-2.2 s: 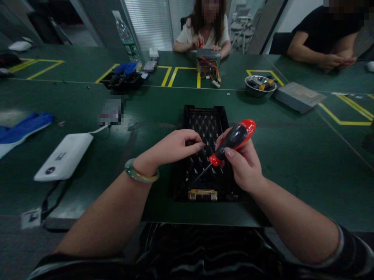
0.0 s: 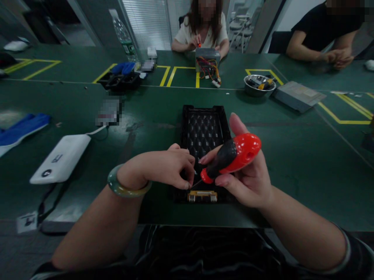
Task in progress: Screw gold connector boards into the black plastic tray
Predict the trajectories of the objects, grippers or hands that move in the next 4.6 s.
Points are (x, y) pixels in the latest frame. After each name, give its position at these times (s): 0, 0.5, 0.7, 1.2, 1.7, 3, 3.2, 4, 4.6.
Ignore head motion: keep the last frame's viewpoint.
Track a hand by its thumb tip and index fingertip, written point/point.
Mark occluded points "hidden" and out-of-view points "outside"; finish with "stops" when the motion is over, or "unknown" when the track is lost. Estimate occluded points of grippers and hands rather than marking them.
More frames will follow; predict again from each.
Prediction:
red and black screwdriver: (223, 160) (226, 165) (226, 164) (222, 158) (258, 131) (254, 137) (248, 136) (241, 136) (238, 137)
left hand: (189, 186)/(191, 184) (190, 186)/(194, 183) (189, 187)/(192, 185) (189, 184)/(190, 185) (194, 178)/(191, 180) (207, 175)/(208, 177) (208, 178)/(208, 180) stops
right hand: (210, 190)/(227, 125) (215, 192)/(209, 162) (206, 198)/(210, 146) (210, 182)/(223, 123) (245, 137)/(269, 105) (248, 140)/(252, 113) (242, 138)/(244, 114) (239, 133)/(236, 120) (236, 132)/(234, 122)

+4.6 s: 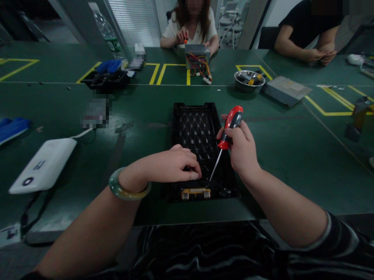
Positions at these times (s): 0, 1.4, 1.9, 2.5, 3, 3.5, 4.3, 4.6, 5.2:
red and black screwdriver: (228, 132) (228, 132) (242, 145) (246, 153) (241, 152) (226, 154) (228, 146) (235, 147) (240, 148)
left hand: (200, 177)/(201, 179) (203, 187)/(203, 190) stops
right hand: (225, 128)/(223, 118) (223, 131)/(222, 117) (235, 152)/(234, 118) (235, 165)/(235, 126) (229, 166)/(224, 124) (220, 179)/(223, 112) (214, 164)/(224, 131) (225, 165)/(229, 127) (229, 170)/(229, 144)

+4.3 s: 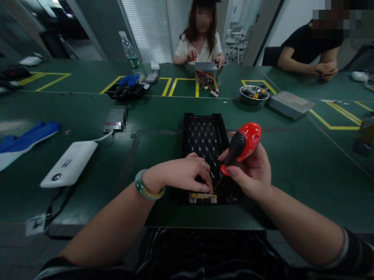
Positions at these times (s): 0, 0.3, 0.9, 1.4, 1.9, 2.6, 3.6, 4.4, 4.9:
red and black screwdriver: (236, 153) (242, 155) (246, 155) (252, 132) (254, 131) (263, 133) (263, 134) (264, 134) (269, 134)
left hand: (210, 191)/(211, 194) (211, 190)/(212, 193) (210, 190)/(210, 193) (211, 186)/(212, 190) (209, 163)/(211, 161) (215, 172)/(216, 167) (215, 181)/(220, 177) (217, 184)/(217, 179) (223, 202)/(220, 193)
right hand: (223, 169)/(232, 140) (232, 170)/(237, 137) (237, 175)/(237, 151) (243, 139)/(259, 116) (244, 138)/(264, 116) (256, 140)/(269, 119) (263, 137)/(265, 118) (264, 139)/(266, 118) (269, 139)/(267, 121)

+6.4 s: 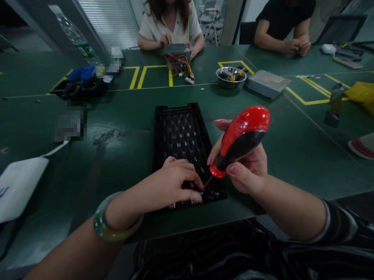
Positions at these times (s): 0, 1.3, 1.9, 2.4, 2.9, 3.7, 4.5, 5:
red and black screwdriver: (231, 149) (226, 157) (224, 152) (214, 156) (220, 152) (233, 146) (198, 143) (193, 146)
left hand: (204, 200)/(202, 192) (201, 196)/(199, 188) (202, 197)/(198, 188) (201, 196)/(197, 192) (202, 195)/(201, 191) (201, 197)/(200, 193) (188, 166)/(193, 166) (183, 151)/(186, 150)
right hand: (224, 170)/(223, 133) (227, 165)/(197, 146) (219, 185)/(203, 165) (214, 182)/(195, 146) (208, 185)/(198, 165) (222, 166)/(210, 147) (196, 147)/(190, 142) (198, 143)/(188, 144)

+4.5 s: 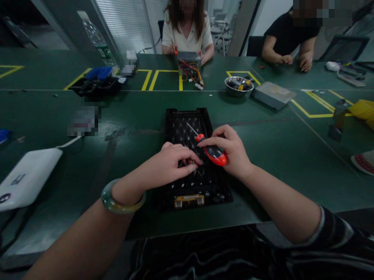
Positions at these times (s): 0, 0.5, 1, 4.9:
red and black screwdriver: (207, 146) (201, 149) (308, 144) (308, 144)
left hand: (197, 168)/(201, 168) (193, 153)/(195, 153) (176, 136)/(177, 132) (172, 134)/(175, 130)
right hand: (206, 150)/(200, 145) (206, 146)/(196, 147) (212, 146)/(216, 129) unknown

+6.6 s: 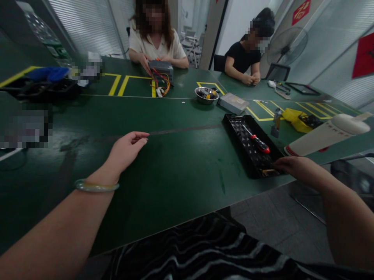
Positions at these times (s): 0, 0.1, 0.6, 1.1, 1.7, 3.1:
gold connector board: (269, 172) (269, 172) (269, 172) (269, 172) (270, 172) (248, 151)
right hand: (277, 165)/(273, 167) (273, 166)/(274, 168) (279, 157)/(276, 157) (284, 166)/(280, 167) (270, 168)/(269, 171) (266, 146)/(265, 153)

